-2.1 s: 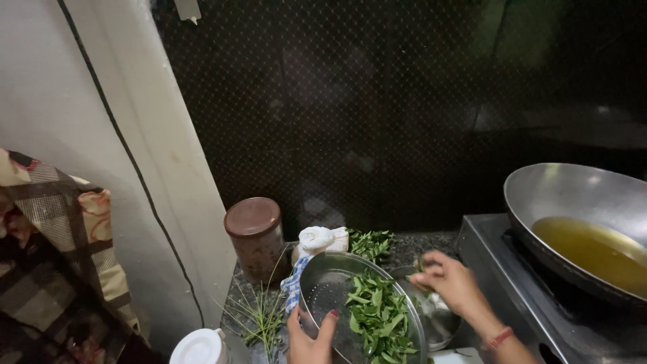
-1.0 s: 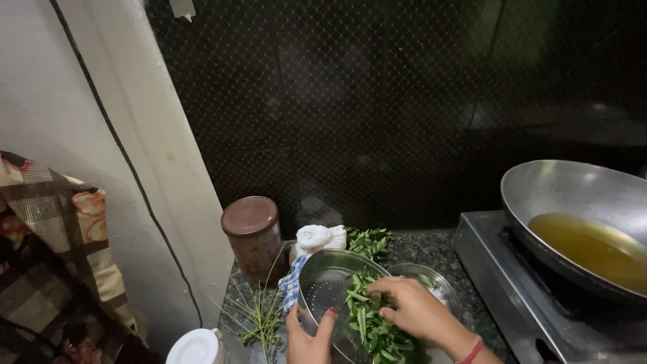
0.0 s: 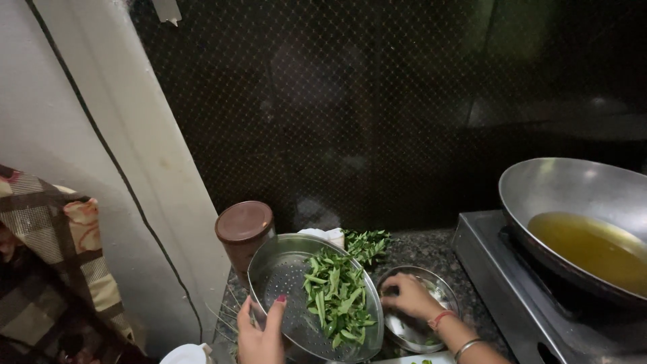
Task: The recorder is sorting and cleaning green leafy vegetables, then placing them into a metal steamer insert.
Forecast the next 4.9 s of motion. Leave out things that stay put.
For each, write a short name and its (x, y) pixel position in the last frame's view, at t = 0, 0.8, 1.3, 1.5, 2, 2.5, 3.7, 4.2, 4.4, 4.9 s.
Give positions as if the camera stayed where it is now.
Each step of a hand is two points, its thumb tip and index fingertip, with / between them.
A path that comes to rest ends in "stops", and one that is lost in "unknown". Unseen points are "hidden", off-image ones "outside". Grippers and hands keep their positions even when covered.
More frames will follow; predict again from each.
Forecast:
perforated metal steamer insert: (315, 297) (325, 303) (335, 309) (336, 310) (326, 309) (331, 309) stops
pile of loose green leaves: (338, 297) (346, 303) (355, 312) (356, 317) (349, 313) (353, 312) stops
left hand: (279, 301)/(253, 297) (289, 302)/(262, 302) (301, 308)/(270, 305) (305, 311)/(275, 308) (291, 312)/(266, 312) (294, 312)/(270, 308) (292, 310)/(273, 305) (293, 313)/(271, 308) stops
right hand: (383, 301)/(385, 290) (426, 339)/(423, 337) (413, 272)/(409, 272) (364, 281)/(365, 284) (393, 279)/(395, 268) (397, 312)/(400, 302) (425, 289)/(428, 295) (430, 290)/(427, 289) (435, 293)/(435, 293) (407, 329)/(408, 327)

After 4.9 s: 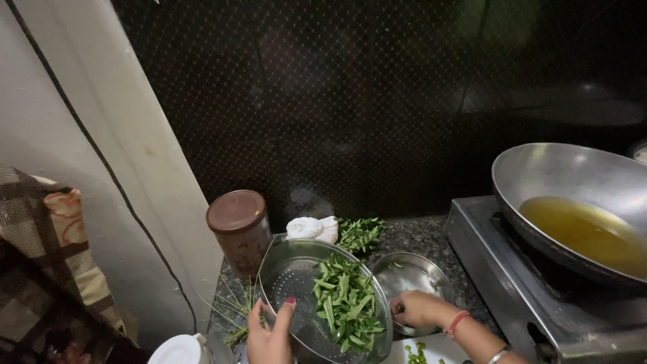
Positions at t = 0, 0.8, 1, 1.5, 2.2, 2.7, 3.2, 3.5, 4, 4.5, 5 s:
perforated metal steamer insert: (326, 301) (341, 302) (349, 303) (347, 305) (316, 292) (315, 292) (322, 294) (324, 298) (324, 298) (329, 298) (331, 299)
pile of loose green leaves: (347, 302) (363, 307) (369, 310) (366, 312) (338, 293) (337, 293) (343, 295) (345, 299) (345, 298) (348, 297) (351, 300)
left hand: (289, 303)/(264, 302) (306, 301)/(281, 299) (315, 303)/(284, 301) (311, 302)/(289, 299) (278, 296)/(257, 295) (276, 296)/(255, 296) (285, 295)/(267, 289) (287, 299)/(265, 295) (286, 298)/(264, 299) (293, 300)/(265, 300) (295, 299)/(271, 297)
right hand: (399, 316)/(401, 313) (385, 266)/(378, 262) (372, 268)/(367, 265) (379, 277)/(367, 274) (405, 271)/(405, 260) (381, 295)/(382, 283) (423, 319)/(423, 312) (425, 304)/(424, 303) (406, 266)/(397, 263) (395, 310)/(391, 305) (417, 291)/(411, 289)

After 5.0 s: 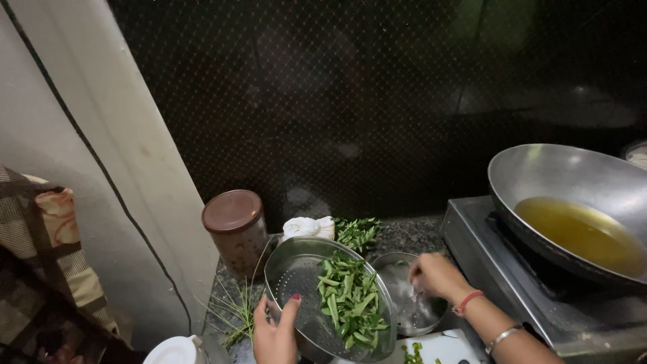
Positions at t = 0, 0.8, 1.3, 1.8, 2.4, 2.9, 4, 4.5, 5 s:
perforated metal steamer insert: (331, 298) (330, 302) (342, 300) (382, 292) (385, 289) stops
pile of loose green leaves: (351, 299) (351, 306) (362, 302) (404, 294) (408, 287) (405, 279) stops
left hand: (294, 298)/(270, 296) (295, 305)/(270, 302) (307, 301)/(287, 297) (345, 291)/(327, 289) (342, 296)/(329, 295) (387, 329)/(355, 295) (334, 294)/(328, 280) (337, 272)/(337, 272) (341, 266)/(339, 266)
right hand: (415, 290)/(410, 289) (403, 296)/(402, 290) (415, 326)/(415, 325) (423, 276)/(414, 275) (419, 288)/(413, 280) (426, 274)/(420, 266) (408, 267)/(402, 256) (409, 289)/(402, 274) (414, 285)/(412, 281)

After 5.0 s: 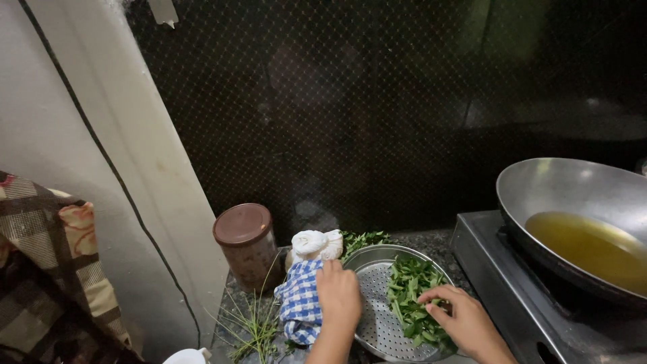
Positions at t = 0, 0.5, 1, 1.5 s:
left hand: (349, 285)/(347, 284) (316, 344)/(308, 304) (390, 358)/(347, 319) (392, 359)/(353, 324)
right hand: (424, 306)/(422, 301) (416, 304)/(416, 283) (386, 312)/(403, 280) (389, 313)/(403, 281)

